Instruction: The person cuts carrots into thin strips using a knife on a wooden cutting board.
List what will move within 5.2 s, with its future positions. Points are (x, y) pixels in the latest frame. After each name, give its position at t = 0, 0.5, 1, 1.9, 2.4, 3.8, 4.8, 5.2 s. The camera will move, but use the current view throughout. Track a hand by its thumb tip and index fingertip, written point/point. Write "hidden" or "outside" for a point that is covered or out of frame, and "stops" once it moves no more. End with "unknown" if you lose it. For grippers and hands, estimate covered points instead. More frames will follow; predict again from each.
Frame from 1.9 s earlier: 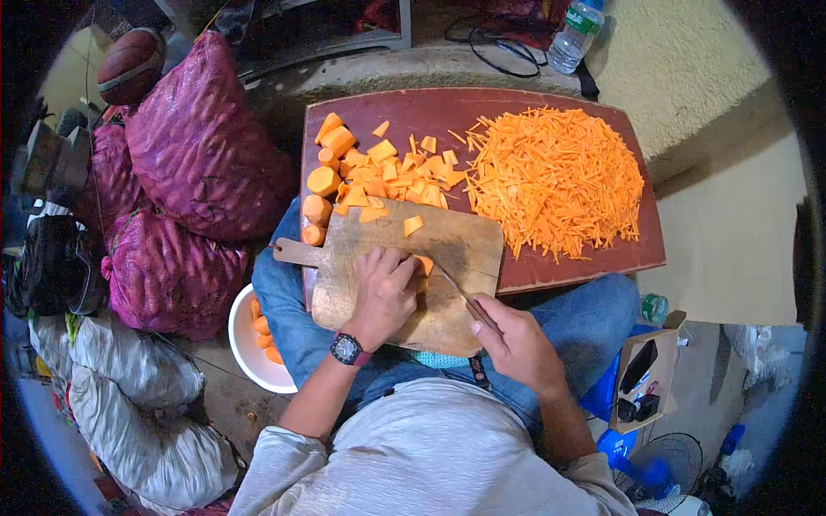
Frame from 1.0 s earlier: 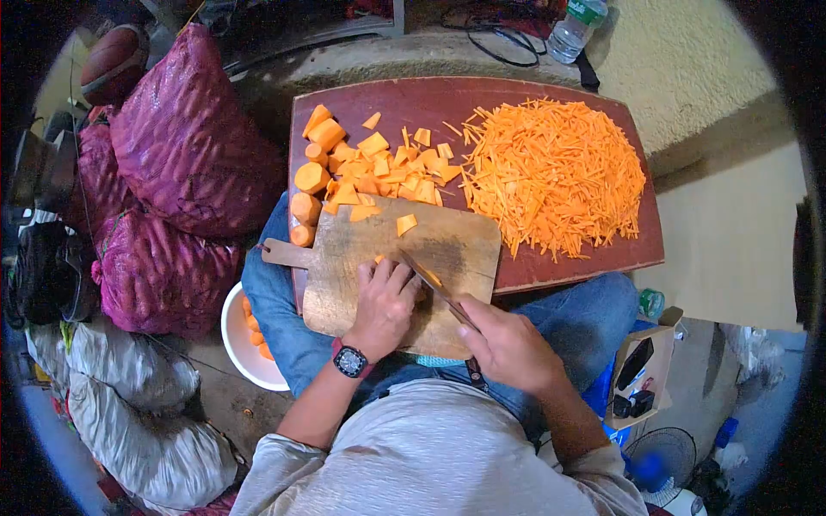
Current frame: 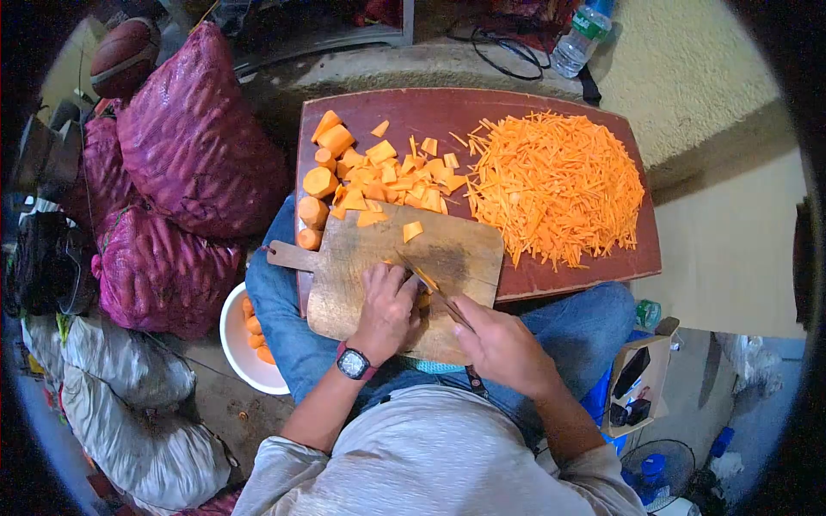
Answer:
kitchen knife with wooden handle: (439, 294) (443, 301) (428, 291) (457, 309) (456, 315) (444, 318) (440, 317) (436, 311)
left hand: (411, 311)/(418, 280) (412, 309)/(415, 284) (414, 301)/(415, 283) (407, 313)/(405, 301) (419, 313)/(412, 306) (416, 323)/(422, 302) (411, 314)/(419, 296) (414, 314)/(419, 295)
right hand: (458, 331)/(454, 300) (460, 338)/(457, 309) (444, 324)/(442, 297) (479, 343)/(475, 318) (484, 349)/(481, 325) (461, 361)/(460, 335) (454, 355)/(453, 332) (452, 350)/(452, 323)

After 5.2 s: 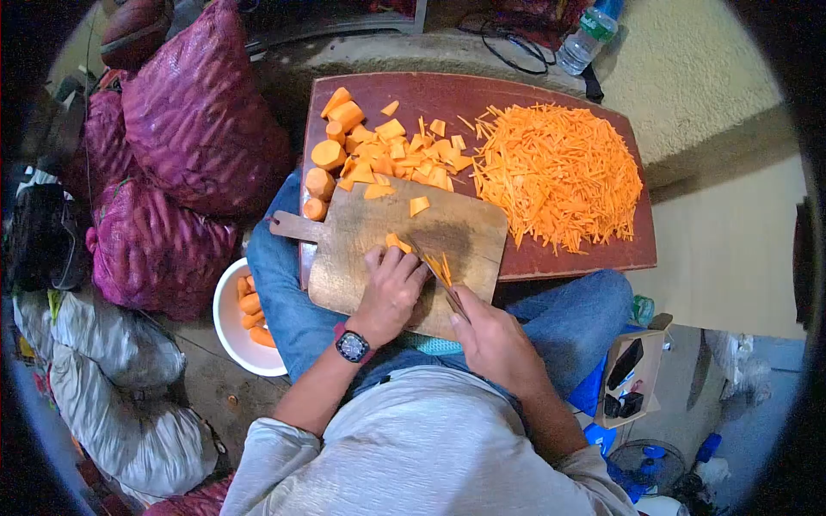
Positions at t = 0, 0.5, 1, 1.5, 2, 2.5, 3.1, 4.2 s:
kitchen knife with wooden handle: (443, 283) (441, 279) (443, 283) (462, 287) (474, 284) (489, 282) (485, 259) (444, 277)
oblong carrot slice: (398, 243) (398, 243) (398, 243) (394, 244) (404, 247) (432, 246) (435, 244) hidden
left hand: (418, 288)/(424, 268) (421, 298)/(426, 269) (419, 301)/(424, 270) (391, 262)/(391, 250) (409, 250)/(406, 232) (420, 259)/(432, 235) (439, 262)/(436, 227) (414, 277)/(420, 258)
right hand: (457, 322)/(458, 295) (454, 314)/(454, 287) (457, 317)/(456, 291) (488, 320)/(483, 300) (492, 315)/(488, 296) (516, 316)/(507, 292) (501, 290)/(495, 271) (455, 319)/(456, 292)

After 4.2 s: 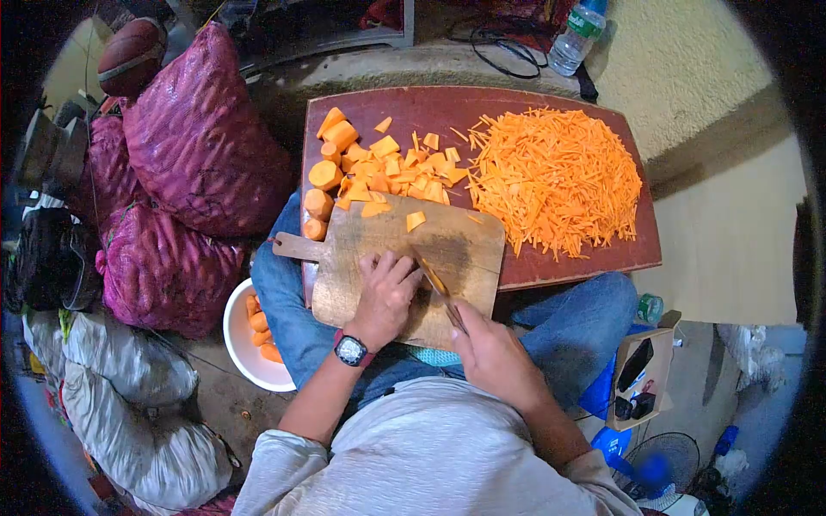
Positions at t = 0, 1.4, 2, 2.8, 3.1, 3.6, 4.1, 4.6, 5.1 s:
kitchen knife with wooden handle: (441, 290) (435, 285) (428, 283) (437, 267) (435, 275) (437, 287) (472, 270) (427, 307) (418, 291)
oblong carrot slice: hidden (423, 281) (421, 282) (391, 278) (420, 268) (394, 274) (396, 279) stops
left hand: (414, 291)/(418, 272) (413, 299)/(417, 275) (408, 298)/(415, 274) (399, 282)/(393, 271) (426, 283)/(420, 269) (401, 281)/(394, 266) (391, 290)/(391, 278) stops
right hand: (454, 331)/(454, 305) (450, 320)/(448, 300) (443, 318)/(439, 299) (452, 306)/(453, 282) (452, 316)/(453, 288) (455, 320)/(451, 296) (487, 302)/(483, 278) (445, 344)/(443, 324) (436, 322)/(432, 298)

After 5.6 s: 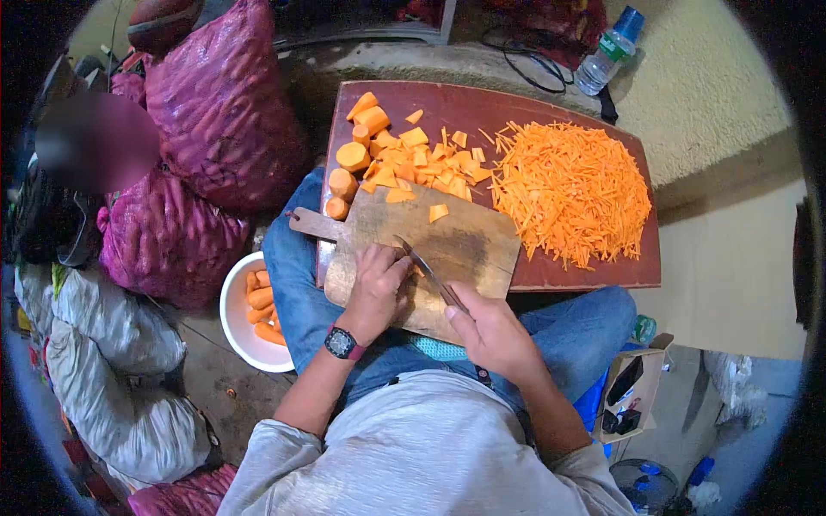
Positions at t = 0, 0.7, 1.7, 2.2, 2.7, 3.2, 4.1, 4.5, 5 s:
kitchen knife with wooden handle: (432, 277) (420, 272) (534, 230) (488, 250) (484, 253) (482, 264) (466, 303) (463, 294) (446, 279)
trapezoid carrot slice: (438, 212) (438, 212) (438, 212) (440, 214) (442, 217) (446, 275) (433, 273) stops
left hand: (405, 280)/(411, 262) (401, 286)/(407, 265) (411, 260)/(409, 256) (438, 225)/(442, 212) (433, 227)/(433, 217) (441, 287)/(435, 280) (425, 300)/(440, 275) stops
right hand: (445, 310)/(443, 292) (437, 303)/(432, 287) (542, 260)/(540, 247) (499, 279)/(495, 266) (494, 285)/(489, 265) (493, 296)/(487, 277) (479, 345)/(477, 322) (473, 329)/(472, 308) (465, 319)/(462, 301)

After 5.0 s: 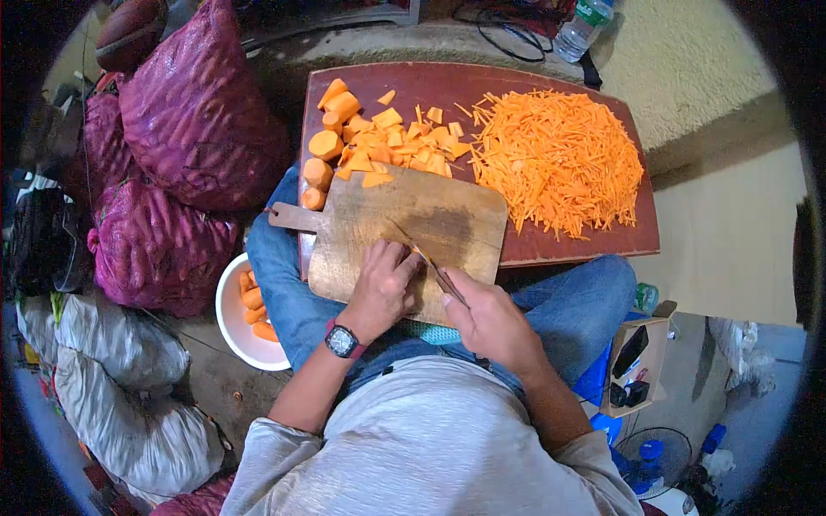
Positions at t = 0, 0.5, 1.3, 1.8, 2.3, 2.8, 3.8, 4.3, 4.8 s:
kitchen knife with wooden handle: (429, 261) (427, 265) (420, 262) (433, 272) (494, 199) (520, 183) (480, 233) (456, 262) (439, 242)
flat carrot slab: hidden hidden hidden hidden hidden (442, 153) (425, 234) (420, 235) (426, 240)
left hand: (409, 285)/(419, 255) (411, 275)/(413, 258) (408, 276)/(412, 261) (393, 260)/(393, 256) (416, 230)/(415, 220) (448, 164)/(441, 146) (421, 234)/(419, 219) (418, 269)/(424, 243) (420, 267)/(426, 238)
right hand: (451, 300)/(448, 282) (446, 302)/(442, 285) (440, 294)/(434, 273) (461, 298)/(453, 283) (512, 218)/(502, 200) (534, 202)/(518, 189) (494, 261)/(484, 248) (473, 300)/(467, 274) (460, 287)/(457, 255)

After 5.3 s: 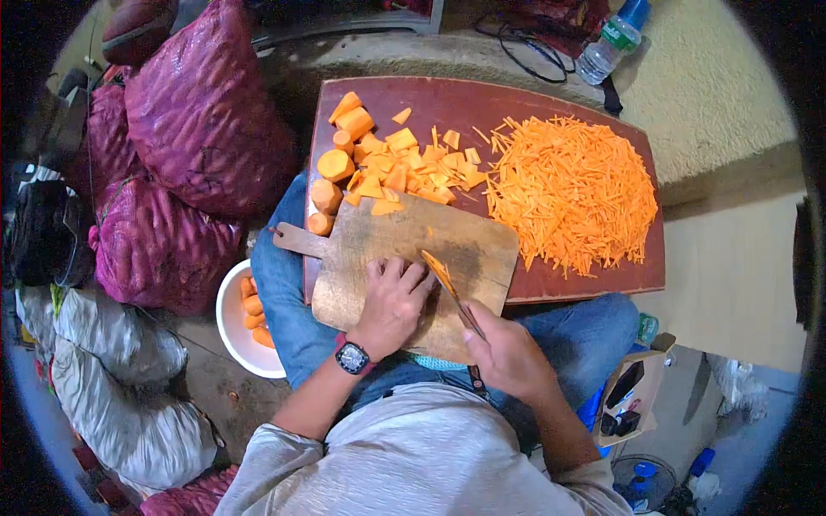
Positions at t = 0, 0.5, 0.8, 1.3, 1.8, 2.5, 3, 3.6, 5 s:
kitchen knife with wooden handle: (454, 295) (433, 273) (434, 280) (440, 292) (449, 304) (448, 304) (433, 286) (445, 295) (530, 261)
left hand: (422, 300)/(431, 272) (419, 301)/(430, 273) (418, 304)/(430, 275) (416, 301)/(427, 277) (414, 303)/(424, 278) (415, 301)/(424, 275) (418, 309)/(422, 277) (404, 281)/(401, 280) (405, 154)/(408, 133)
right hand: (463, 333)/(462, 303) (449, 321)/(450, 290) (449, 319)/(449, 290) (452, 336)/(454, 306) (456, 341)/(455, 314) (457, 337)/(454, 310) (450, 324)/(446, 300) (464, 332)/(459, 307) (541, 277)/(527, 273)

